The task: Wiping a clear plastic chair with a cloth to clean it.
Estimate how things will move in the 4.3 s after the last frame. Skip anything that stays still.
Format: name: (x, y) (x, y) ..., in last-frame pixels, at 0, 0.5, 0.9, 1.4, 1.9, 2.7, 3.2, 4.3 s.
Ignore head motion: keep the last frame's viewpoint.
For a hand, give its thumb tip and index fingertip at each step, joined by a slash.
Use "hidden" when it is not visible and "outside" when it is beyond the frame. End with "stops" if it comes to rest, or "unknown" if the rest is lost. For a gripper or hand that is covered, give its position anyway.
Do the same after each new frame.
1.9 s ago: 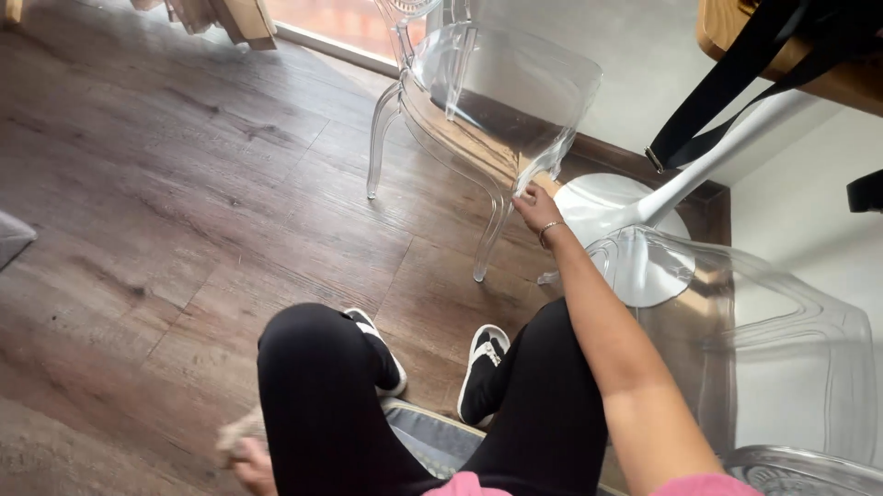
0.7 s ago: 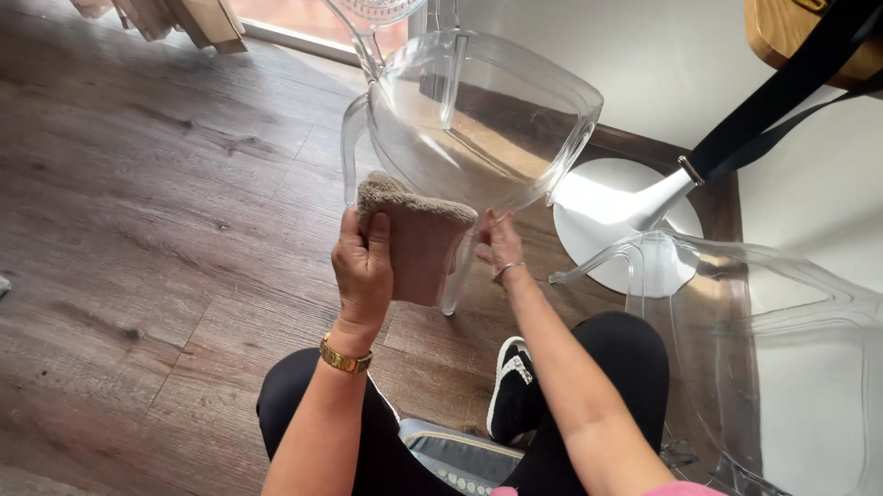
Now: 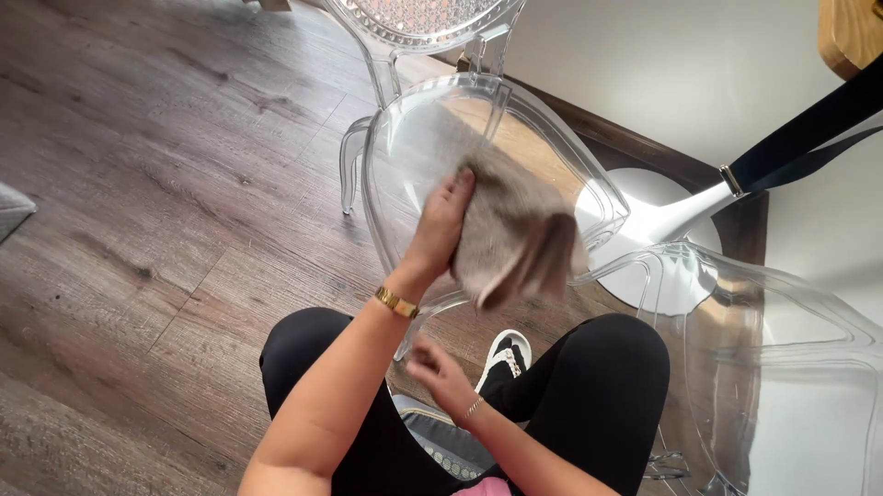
brown cloth with yellow emblem: (508, 223) (468, 197) (498, 184) (466, 194) (491, 182) (468, 186) (483, 178) (517, 153)
left hand: (469, 176)/(488, 187) (501, 231)/(468, 171) (420, 217)/(394, 185) (421, 221)/(396, 183) (414, 170)/(386, 163) (406, 165)/(347, 165) (381, 156)/(346, 163) (381, 157)/(351, 158)
right hand: (412, 371)/(412, 342) (500, 196)/(506, 174) (515, 166)/(534, 161) (474, 237)/(463, 214) (444, 201)/(455, 163) (433, 210)/(443, 179) (467, 197)/(457, 159) (500, 170)/(493, 133)

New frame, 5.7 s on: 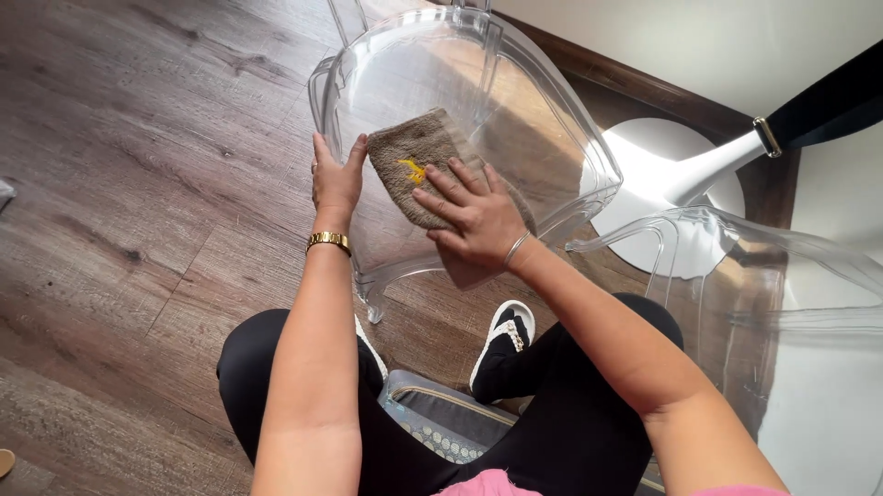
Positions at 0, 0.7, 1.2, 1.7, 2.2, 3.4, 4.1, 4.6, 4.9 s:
brown cloth with yellow emblem: (448, 190) (439, 195) (535, 155) (537, 132) (441, 180) (489, 159) (469, 177) (561, 126) (450, 171)
left hand: (369, 133)/(318, 133) (371, 133)/(321, 134) (370, 137)/(320, 136) (372, 131)/(322, 131) (375, 127)/(323, 127) (268, 100)/(223, 60) (270, 106)/(184, 60) (383, 113)/(351, 70) (412, 153)/(378, 134)
right hand: (427, 235)/(412, 195) (421, 232)/(400, 192) (494, 169)/(503, 135) (506, 146)/(512, 113) (427, 221)/(413, 181) (456, 181)/(454, 143) (438, 206)/(432, 168) (529, 130)/(545, 101) (435, 207)/(416, 169)

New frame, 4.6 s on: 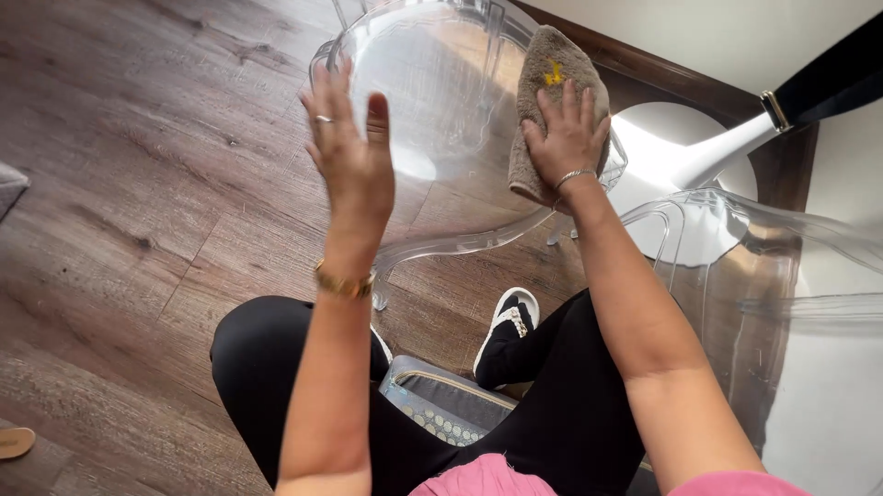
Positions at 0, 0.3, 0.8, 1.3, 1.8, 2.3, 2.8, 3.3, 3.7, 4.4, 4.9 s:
brown cloth with yellow emblem: (559, 117) (447, 163) (515, 128) (561, 116) (486, 136) (572, 150) (436, 164) (575, 146) (574, 156) (538, 143) (430, 178)
left hand: (375, 102)/(344, 58) (408, 144)/(373, 125) (410, 149)/(377, 125) (400, 151)/(380, 128) (398, 141)/(376, 127) (406, 142)/(349, 121) (380, 130)/(329, 103) (399, 157)/(350, 126) (403, 168)/(353, 136) (347, 154)/(290, 144) (260, 136)/(268, 141)
right hand: (526, 121)/(543, 92) (431, 199)/(412, 160) (467, 157)/(479, 119) (533, 118)/(548, 87) (460, 161)/(460, 120) (567, 110)/(587, 110) (429, 202)/(407, 157) (551, 115)/(572, 101) (549, 130)/(573, 115) (500, 158)/(515, 121) (378, 193)/(377, 146)

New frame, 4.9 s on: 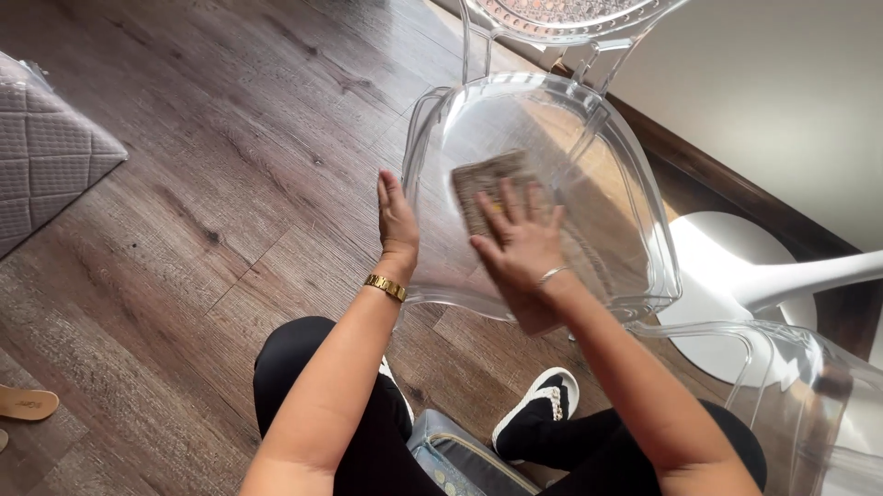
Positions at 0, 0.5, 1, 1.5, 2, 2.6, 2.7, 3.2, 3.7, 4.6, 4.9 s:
brown cloth with yellow emblem: (521, 237) (536, 158) (558, 242) (569, 190) (512, 207) (612, 143) (627, 160) (622, 242) (545, 256) (519, 240) (493, 230)
left hand: (385, 168)/(382, 170) (384, 164)/(405, 160) (472, 195)/(445, 168) (467, 195)/(441, 169) (468, 185)/(437, 154) (461, 188)/(438, 156) (462, 188)/(439, 157) (460, 183)/(438, 155) (457, 184)/(438, 152) (487, 189)/(458, 151) (563, 262)/(529, 207)
right hand: (469, 240)/(478, 196) (486, 143)/(502, 111) (530, 233)/(531, 195) (530, 174)/(544, 140) (473, 201)/(471, 161) (583, 120)/(601, 92) (610, 131)/(634, 110) (594, 222)/(618, 196) (511, 258)/(533, 231) (520, 206)/(546, 179) (625, 188)/(653, 172)

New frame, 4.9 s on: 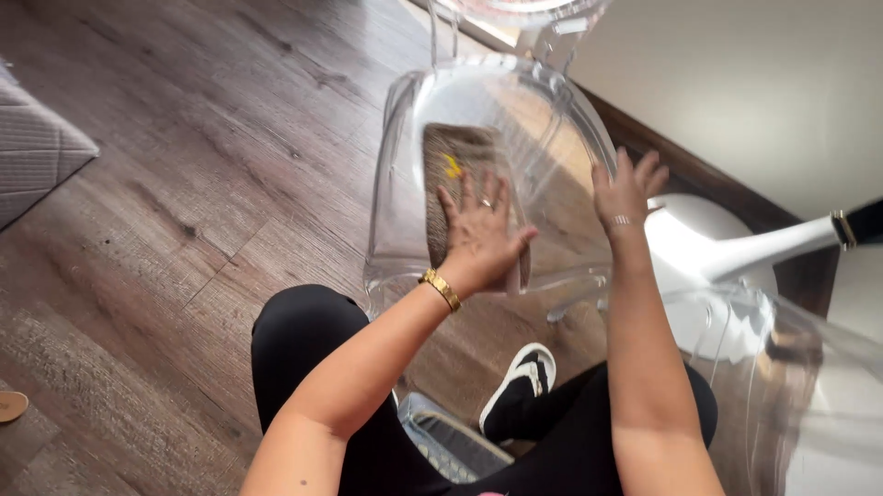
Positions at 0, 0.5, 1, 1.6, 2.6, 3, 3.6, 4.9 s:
brown cloth with yellow emblem: (472, 204) (435, 173) (515, 211) (417, 179) (444, 173) (540, 219) (494, 202) (476, 214)
left hand: (538, 231)/(504, 182) (488, 184)/(455, 142) (555, 258)/(558, 209) (437, 152)/(393, 131) (491, 180)/(465, 149) (564, 286)/(573, 227) (543, 230)/(523, 186) (508, 265)/(496, 220)
right hand: (596, 164)/(622, 149) (601, 176)/(625, 166) (610, 174)/(636, 163) (610, 174)/(635, 163) (611, 172)/(635, 163) (618, 173)/(639, 162) (613, 174)/(637, 162) (623, 170)/(641, 160)

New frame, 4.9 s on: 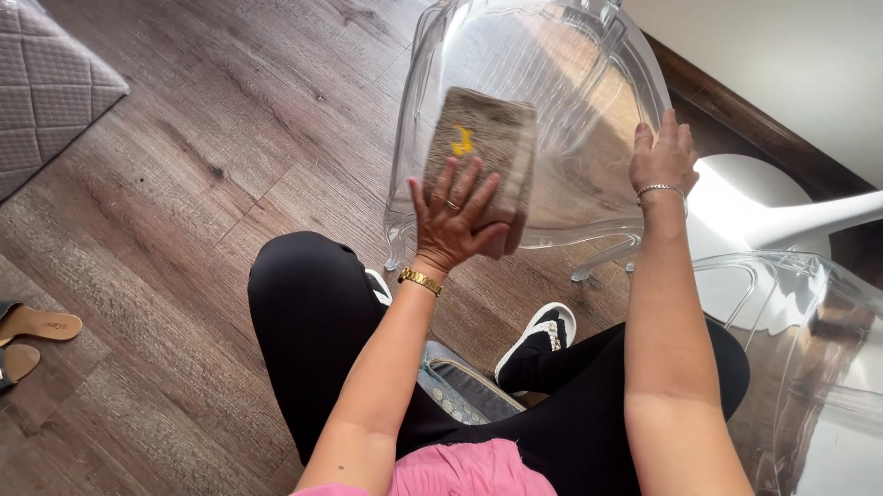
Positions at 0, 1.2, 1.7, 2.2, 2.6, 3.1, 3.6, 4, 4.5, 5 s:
brown cloth with yellow emblem: (479, 169) (622, 110) (543, 177) (557, 138) (522, 164) (536, 147) (557, 111) (609, 128) (558, 129) (647, 172)
left hand: (511, 225)/(499, 176) (465, 125)/(430, 92) (464, 119)/(428, 88) (464, 121)/(428, 89) (454, 118)/(429, 90) (454, 117)/(428, 87) (456, 117)/(432, 87) stops
right hand: (645, 124)/(667, 113) (579, 111)/(601, 85) (503, 203)/(518, 161) (517, 143)/(534, 118) (489, 205)/(496, 164) (621, 127)/(670, 83) (501, 103)/(516, 74) (562, 115)/(585, 87) (510, 121)/(524, 94) (659, 142)/(690, 133)

